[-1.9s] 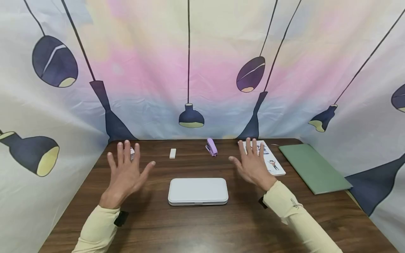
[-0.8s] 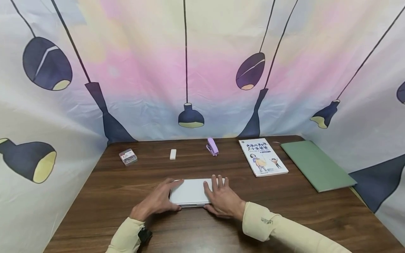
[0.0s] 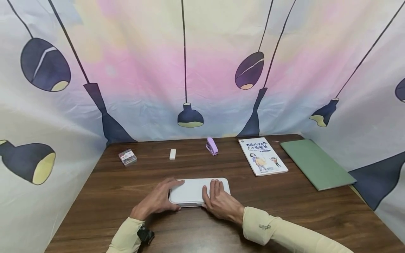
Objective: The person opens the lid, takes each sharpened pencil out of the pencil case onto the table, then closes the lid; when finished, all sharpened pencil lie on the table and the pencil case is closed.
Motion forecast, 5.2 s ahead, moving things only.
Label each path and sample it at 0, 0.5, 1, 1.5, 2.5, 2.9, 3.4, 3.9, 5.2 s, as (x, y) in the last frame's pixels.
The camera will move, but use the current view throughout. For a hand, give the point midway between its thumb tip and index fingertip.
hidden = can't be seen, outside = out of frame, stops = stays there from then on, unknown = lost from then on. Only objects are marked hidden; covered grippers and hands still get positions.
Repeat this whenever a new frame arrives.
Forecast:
white pencil case: (200, 192) (201, 192) (200, 183) stops
dark green pencil: hidden hidden hidden hidden (199, 186) (206, 173) (229, 170) (248, 183) (252, 185)
left hand: (177, 195) (174, 188) stops
right hand: (199, 195) (215, 178) (213, 158) (204, 187) (207, 192) (211, 177) (234, 174) (258, 185) (207, 186)

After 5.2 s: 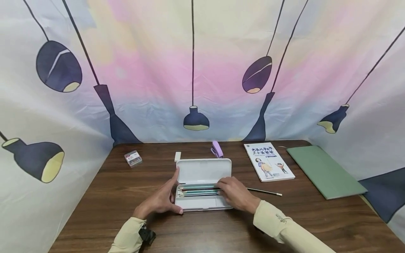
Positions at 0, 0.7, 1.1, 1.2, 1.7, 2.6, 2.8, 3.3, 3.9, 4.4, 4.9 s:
teal pencil: hidden hidden (200, 194) (200, 193) (209, 177) (251, 186) (253, 189) (255, 191) (255, 195) stops
right hand: (212, 189) (211, 194) (212, 195) (211, 193) (218, 180) (263, 193) (264, 196) (266, 196) (236, 187) (213, 195) (213, 195)

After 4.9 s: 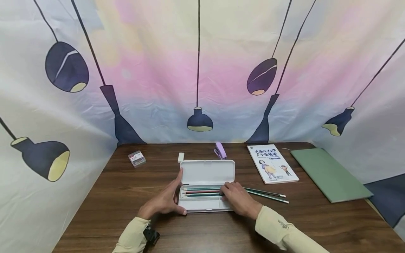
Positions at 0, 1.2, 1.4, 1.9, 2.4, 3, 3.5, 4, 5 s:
teal pencil: (206, 195) (208, 177) (214, 177) (250, 185) (263, 197) stops
teal pencil: hidden hidden hidden hidden hidden hidden hidden (206, 195) (207, 181)
right hand: (217, 197) (220, 182) (226, 181) (258, 189) (276, 202) (265, 201) (219, 193) (215, 197) (213, 183)

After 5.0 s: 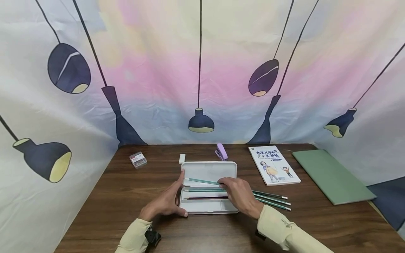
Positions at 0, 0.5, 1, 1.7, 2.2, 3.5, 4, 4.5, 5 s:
teal pencil: (209, 182) (225, 177) (257, 189) (260, 203) (259, 199) stops
red pencil: (208, 198) (208, 198) (208, 198) (208, 198) (208, 198) (208, 199) (210, 194) (212, 184) (233, 184)
right hand: (214, 184) (233, 182) (269, 198) (271, 209) (255, 196) (215, 199) (214, 195) (218, 187) (240, 187)

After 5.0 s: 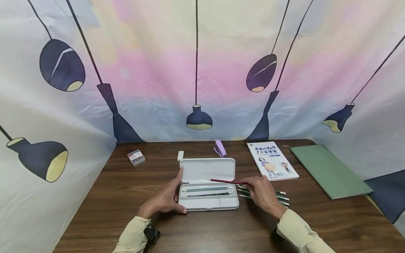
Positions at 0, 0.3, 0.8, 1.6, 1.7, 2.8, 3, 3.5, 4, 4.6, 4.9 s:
red pencil: (231, 182) (249, 186) (259, 201) (264, 206) stops
dark green pencil: (208, 195) (208, 195) (208, 195) (208, 195) (208, 195) (205, 187) (201, 177) (206, 175) (232, 179) (260, 197) (264, 204)
right hand: (238, 184) (256, 189) (274, 205) (251, 196) (239, 191) (215, 188) (211, 182) (215, 179) (243, 183) (274, 206) (277, 211)

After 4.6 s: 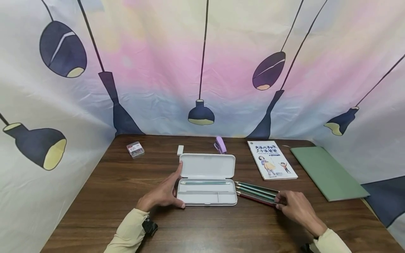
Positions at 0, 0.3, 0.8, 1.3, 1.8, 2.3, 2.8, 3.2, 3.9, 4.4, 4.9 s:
dark green pencil: (260, 196) (264, 204) (283, 211) stops
teal pencil: (206, 183) (206, 183) (206, 183) (206, 183) (206, 191) (207, 192) (205, 176) (211, 175) (261, 194) (268, 210) (267, 211)
right hand: (273, 206) (275, 210) (254, 198) (215, 189) (216, 193) (216, 193) (213, 181) (221, 180) (271, 205) (280, 218) (274, 214)

